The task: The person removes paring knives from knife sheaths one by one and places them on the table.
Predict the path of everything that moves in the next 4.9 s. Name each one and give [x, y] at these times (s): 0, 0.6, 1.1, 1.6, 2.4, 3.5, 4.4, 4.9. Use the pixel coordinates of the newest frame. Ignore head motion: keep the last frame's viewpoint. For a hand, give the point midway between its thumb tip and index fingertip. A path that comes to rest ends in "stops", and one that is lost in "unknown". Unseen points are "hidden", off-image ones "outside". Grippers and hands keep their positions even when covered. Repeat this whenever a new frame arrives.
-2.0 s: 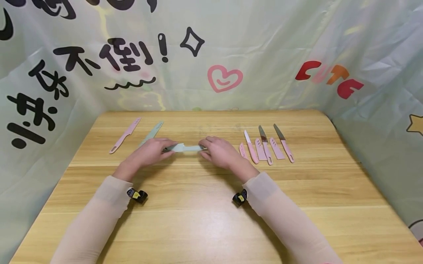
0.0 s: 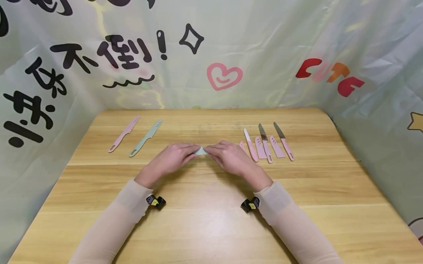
paring knife with mint green handle: [204, 152] [204, 151] [204, 150] [204, 150] [206, 149] [210, 146] [213, 143] [214, 142]
mint green knife sheath: [196, 152] [196, 151] [197, 150] [197, 150] [197, 149] [194, 146] [191, 144] [189, 143]
left hand: [201, 152] [201, 152] [201, 152] [201, 152] [199, 151] [196, 147] [194, 146] [192, 145]
right hand: [210, 153] [210, 152] [211, 152] [211, 152] [213, 151] [217, 148] [220, 145] [222, 144]

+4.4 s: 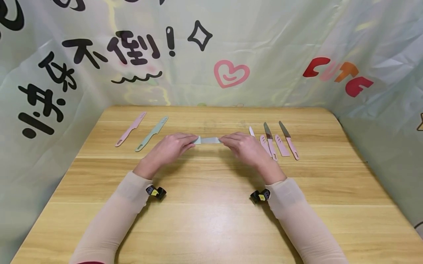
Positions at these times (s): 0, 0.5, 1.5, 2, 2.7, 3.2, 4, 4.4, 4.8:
paring knife with mint green handle: [219, 140] [220, 139] [226, 137] [228, 135] [230, 134] [233, 134] [238, 137] [240, 139] [238, 141]
mint green knife sheath: [197, 141] [195, 139] [193, 138] [192, 138] [198, 142] [204, 143] [211, 145] [214, 148] [215, 147]
left hand: [200, 142] [198, 141] [196, 140] [195, 140] [202, 142] [207, 144] [214, 144] [217, 147] [219, 146]
right hand: [226, 142] [228, 142] [232, 140] [235, 138] [236, 137] [238, 137] [241, 139] [244, 140] [243, 143]

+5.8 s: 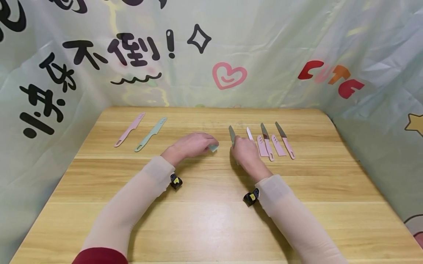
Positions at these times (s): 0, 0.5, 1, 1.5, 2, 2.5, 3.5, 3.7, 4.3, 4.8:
mint green knife sheath: [213, 148] [220, 150] [226, 152] stops
left hand: [217, 148] [224, 152] [229, 157] [232, 160] [232, 160] [224, 155] [186, 135] [179, 132] [164, 126] [160, 127]
right hand: [239, 146] [237, 147] [238, 147] [238, 147] [238, 148] [238, 148] [237, 146] [235, 143] [219, 141] [211, 142]

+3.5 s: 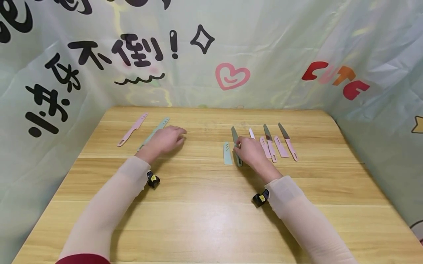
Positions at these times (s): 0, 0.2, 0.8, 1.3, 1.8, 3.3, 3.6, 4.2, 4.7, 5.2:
paring knife with mint green handle: [152, 135] [152, 135] [156, 131] [156, 130] [155, 131] [180, 134] [183, 132] [192, 132] [200, 135] [205, 139]
mint green knife sheath: [163, 124] [163, 124] [164, 123] [164, 123] [166, 126] [174, 120] [175, 120] [180, 122] [189, 131] [196, 137]
left hand: [189, 136] [181, 133] [166, 126] [163, 127] [162, 133] [179, 122] [182, 122] [182, 120] [192, 127] [197, 137]
right hand: [239, 147] [237, 144] [221, 142] [213, 142] [206, 144] [189, 142] [191, 141] [201, 139] [208, 140] [213, 141]

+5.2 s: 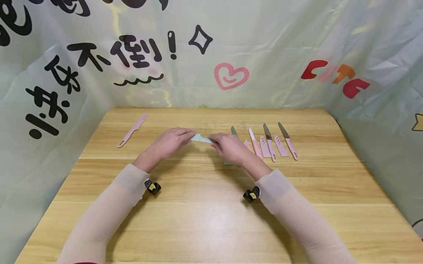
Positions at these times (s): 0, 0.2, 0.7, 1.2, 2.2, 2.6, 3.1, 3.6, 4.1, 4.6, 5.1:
left hand: [196, 138] [196, 138] [197, 139] [200, 142] stops

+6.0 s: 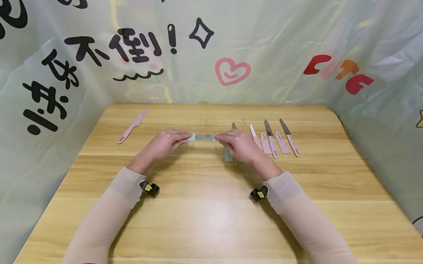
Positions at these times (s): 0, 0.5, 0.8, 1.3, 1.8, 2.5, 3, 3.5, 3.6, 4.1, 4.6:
paring knife with mint green handle: [214, 138] [215, 137] [216, 137] [218, 137] [220, 135] [220, 132] [220, 134] [217, 138] [217, 138] [214, 141] [213, 142]
mint green knife sheath: [191, 137] [190, 137] [189, 136] [186, 136] [184, 135] [188, 136] [192, 138] [193, 139] [193, 139] [192, 141] [196, 145]
left hand: [192, 139] [191, 138] [190, 138] [188, 138] [186, 137] [191, 138] [195, 138] [196, 139] [196, 139] [196, 141] [198, 145]

